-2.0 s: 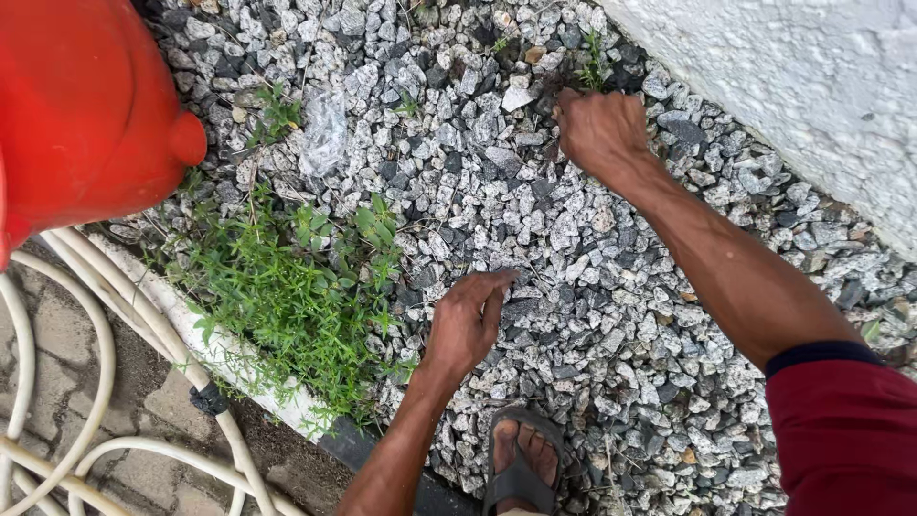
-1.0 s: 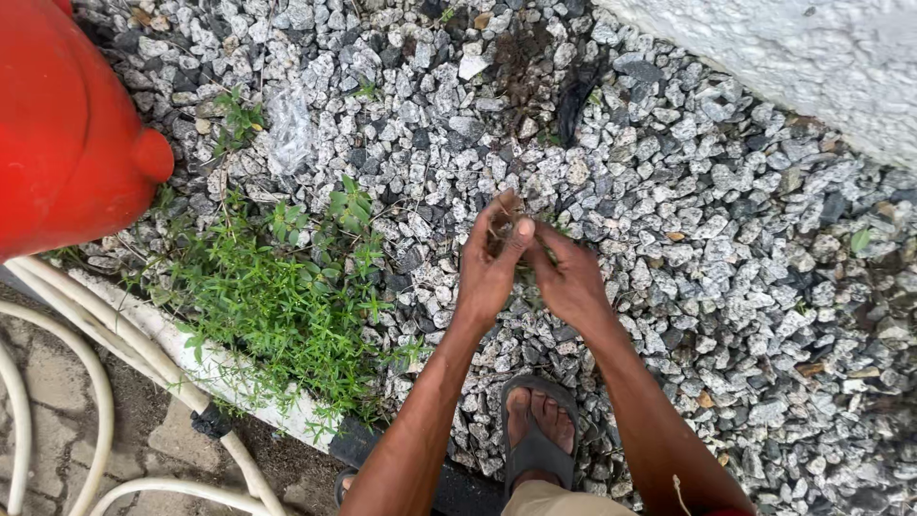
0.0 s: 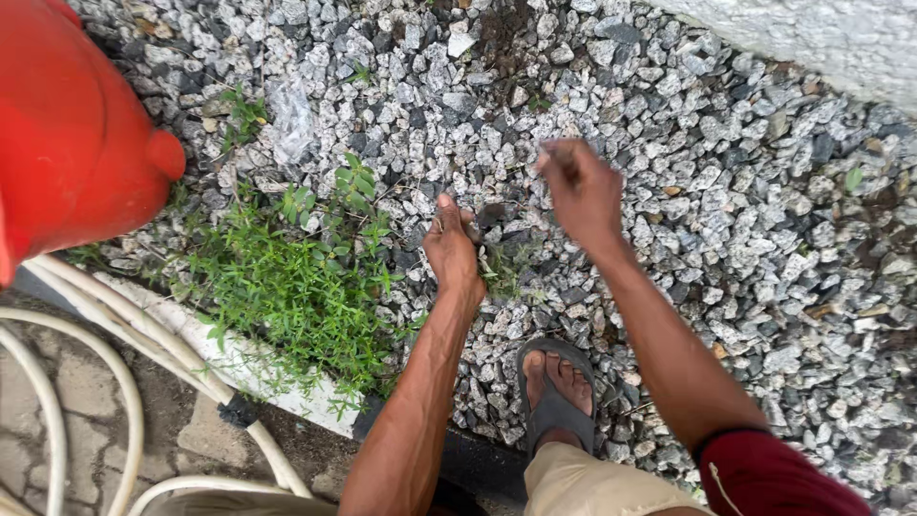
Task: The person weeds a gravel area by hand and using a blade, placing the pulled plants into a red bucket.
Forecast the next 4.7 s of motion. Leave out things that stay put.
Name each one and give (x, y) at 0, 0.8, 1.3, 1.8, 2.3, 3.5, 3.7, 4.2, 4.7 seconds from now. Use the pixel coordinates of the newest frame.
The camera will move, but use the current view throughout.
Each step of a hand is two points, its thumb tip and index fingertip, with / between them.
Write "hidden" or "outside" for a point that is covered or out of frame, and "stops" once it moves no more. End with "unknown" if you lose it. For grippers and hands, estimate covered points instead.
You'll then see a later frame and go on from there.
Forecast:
small weed sprig with roots: (494, 261) (464, 249) (463, 246) (341, 325) (353, 347) hidden hidden hidden hidden
large bushy green weed clump: (298, 294) (298, 294) (298, 294) (298, 294) (298, 294) (298, 294) (298, 294) (298, 294) (305, 263)
left hand: (443, 196)/(469, 218) (444, 177)/(455, 175) (448, 182)/(458, 177) (327, 248)/(343, 240) (303, 277)/(335, 273) outside (232, 385)/(220, 348) (326, 354)/(311, 302) (283, 358)/(290, 333)
right hand: (534, 168)/(535, 154) (522, 89)/(507, 71) (521, 86)/(500, 69) (646, 125)/(641, 130) (454, 268)/(456, 255) (354, 395)/(342, 362) (358, 428)/(343, 405) outside (338, 355)/(297, 321)

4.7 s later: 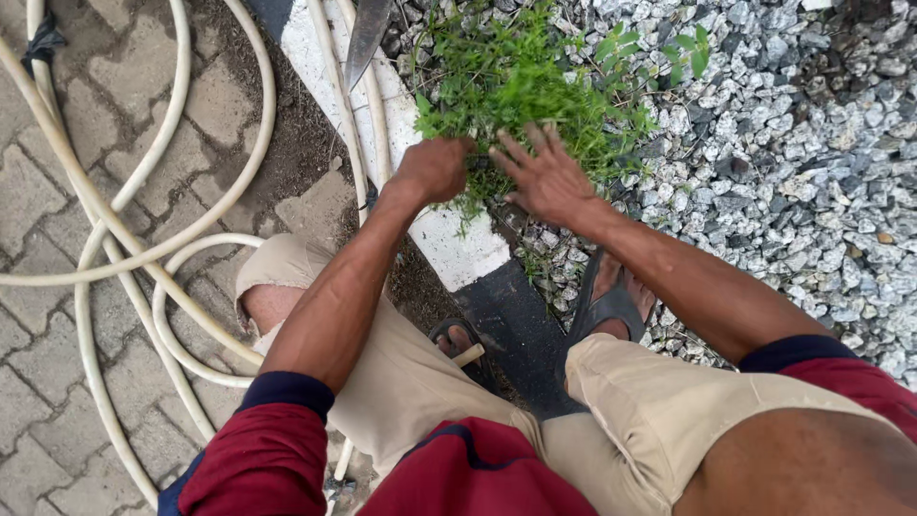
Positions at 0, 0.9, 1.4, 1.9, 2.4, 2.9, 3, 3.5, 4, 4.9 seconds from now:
large bushy green weed clump: (533, 100) (546, 164) (553, 158) (564, 164) (566, 197) (670, 16) outside (547, 138) (552, 161) (746, 159)
broad-leaved weed: (652, 54) (652, 54) (652, 54) (652, 54) (652, 54) (652, 54) (652, 54) (652, 54) (594, 78) (845, 110)
left hand: (458, 171)/(470, 155) (496, 188)/(504, 174) (509, 195)/(487, 162) (544, 186)/(541, 178) (525, 194)/(538, 171) unknown
right hand: (502, 200)/(489, 147) (582, 207)/(568, 208) (575, 164)/(585, 155) (548, 187)/(530, 131) (597, 188)/(578, 187) unknown

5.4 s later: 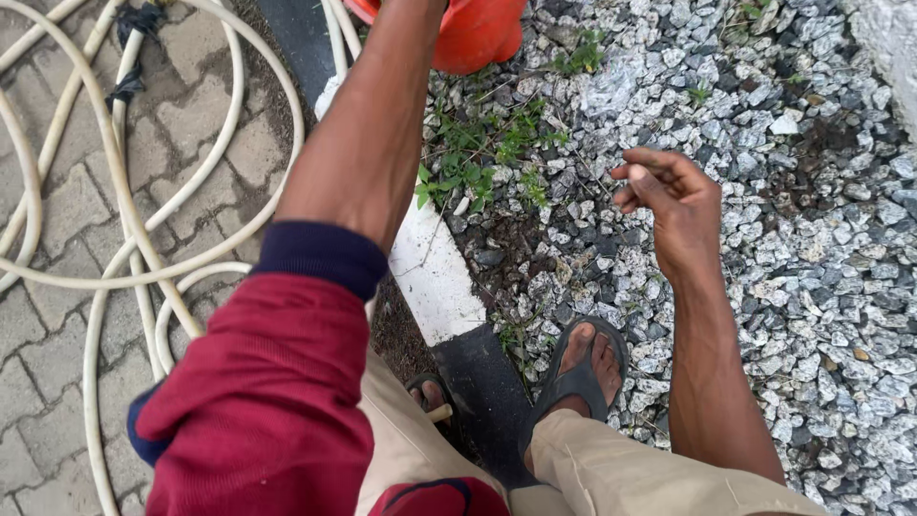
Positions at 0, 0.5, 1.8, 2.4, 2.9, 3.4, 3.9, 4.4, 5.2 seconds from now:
bunch of fine-leaved weeds: hidden hidden (513, 328) (669, 299) (839, 479) (686, 314) (665, 365) (589, 372) (635, 375)
leafy green weed sprigs: hidden hidden (562, 209) (589, 279) (627, 279) (568, 295) (551, 351) (541, 261) (545, 306)
right hand: (633, 173)/(627, 157) (557, 203)/(563, 182) (543, 328)/(534, 318) (631, 281)/(633, 278) (804, 425)/(805, 424) (706, 327)/(690, 309) (633, 365)/(638, 350) (623, 372)/(607, 352) (608, 376)/(607, 367)

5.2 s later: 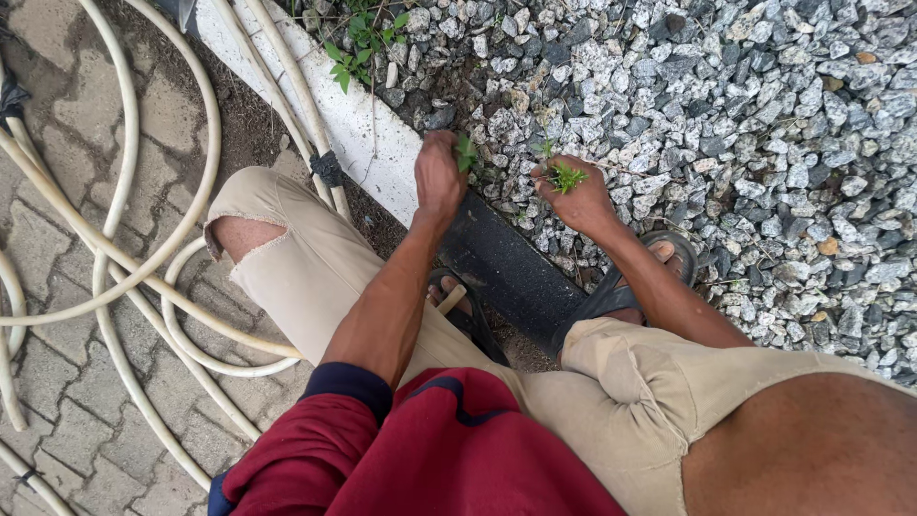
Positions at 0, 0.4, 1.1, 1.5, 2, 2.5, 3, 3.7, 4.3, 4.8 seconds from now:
bunch of fine-leaved weeds: (565, 176) (521, 218) (601, 146) (574, 145) (487, 189) (486, 183) (491, 164) (360, 127) (422, 50) outside
leafy green weed sprigs: (464, 152) (465, 155) (489, 171) (448, 161) (403, 72) (386, 20) (335, 27) (307, 60) (335, 36) (361, 33)
left hand: (456, 143)/(460, 143) (458, 164)/(458, 148) (468, 168)/(471, 163) (447, 155)/(445, 158) (421, 64)/(430, 55) outside (356, 4)/outside (325, 51)/(320, 61) (336, 37)/outside (357, 50)/(342, 36)
right hand: (539, 189)/(537, 181) (547, 214)/(520, 204) (585, 152)/(579, 145) (567, 147)/(560, 140) (509, 180)/(482, 156) (504, 168)/(494, 157) (457, 175)/(450, 180) (337, 158)/(341, 163) (403, 65)/(408, 68) outside

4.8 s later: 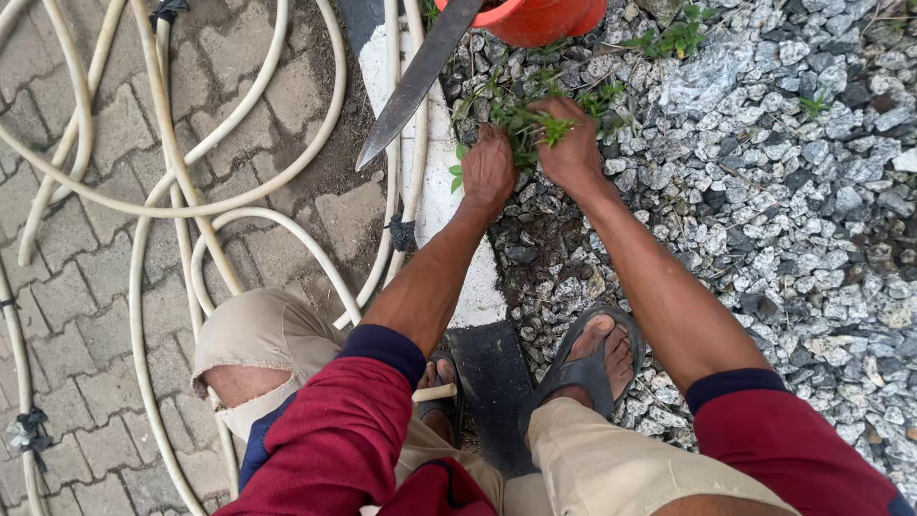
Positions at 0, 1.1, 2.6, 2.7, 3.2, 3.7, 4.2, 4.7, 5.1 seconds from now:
bunch of fine-leaved weeds: (553, 129) (715, 162) (515, 138) (508, 138) (502, 151) (632, 74) (789, 165) (726, 152) (686, 150)
leafy green weed sprigs: (516, 143) (498, 110) (503, 181) (505, 186) (466, 178) (471, 168) (541, 165) (531, 170) (483, 187)
left hand: (503, 153)/(498, 135) (480, 85)/(487, 76) (506, 183)/(497, 183) (506, 182)/(498, 181) (470, 167)/(469, 177) (478, 158)/(472, 161) (549, 167)/(544, 143) (518, 169)/(525, 164) (475, 187)/(483, 175)
right hand: (541, 131)/(530, 108) (669, 149)/(683, 172) (533, 156)/(535, 151) (533, 156)/(534, 152) (526, 168)/(526, 163) (602, 94)/(603, 93) (773, 148)/(763, 175) (692, 147)/(687, 173) (655, 157)/(655, 184)

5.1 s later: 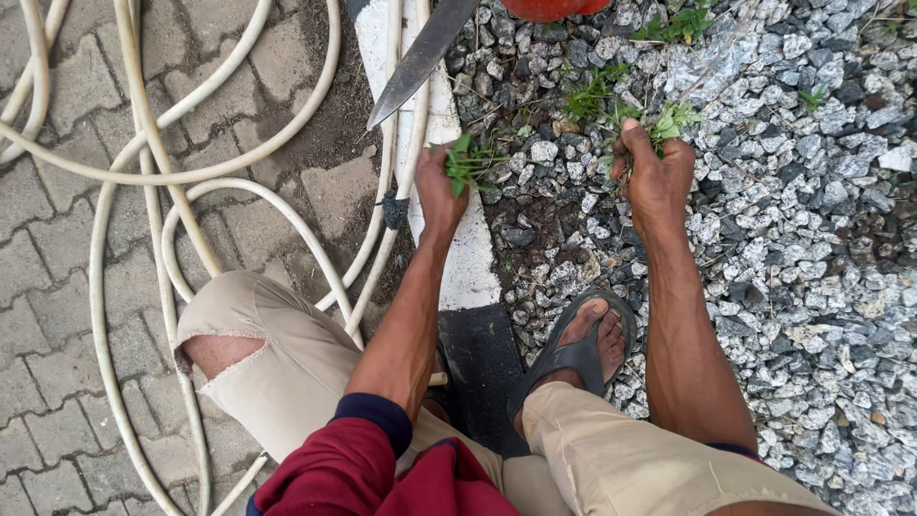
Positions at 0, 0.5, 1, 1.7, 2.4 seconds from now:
bunch of fine-leaved weeds: (656, 123) (736, 106) (569, 85) (807, 116) (901, 111)
leafy green weed sprigs: (463, 162) (476, 158) (494, 132) (595, 100) (655, 76)
left hand: (455, 161)/(463, 151) (478, 157)/(489, 146) (510, 141)/(517, 131) (581, 81)/(604, 81) (640, 74)/(651, 66)
right hand: (627, 129)/(627, 156) (699, 94)/(690, 93) (574, 110)/(580, 98) (775, 109)/(766, 137) (837, 105)/(847, 110)

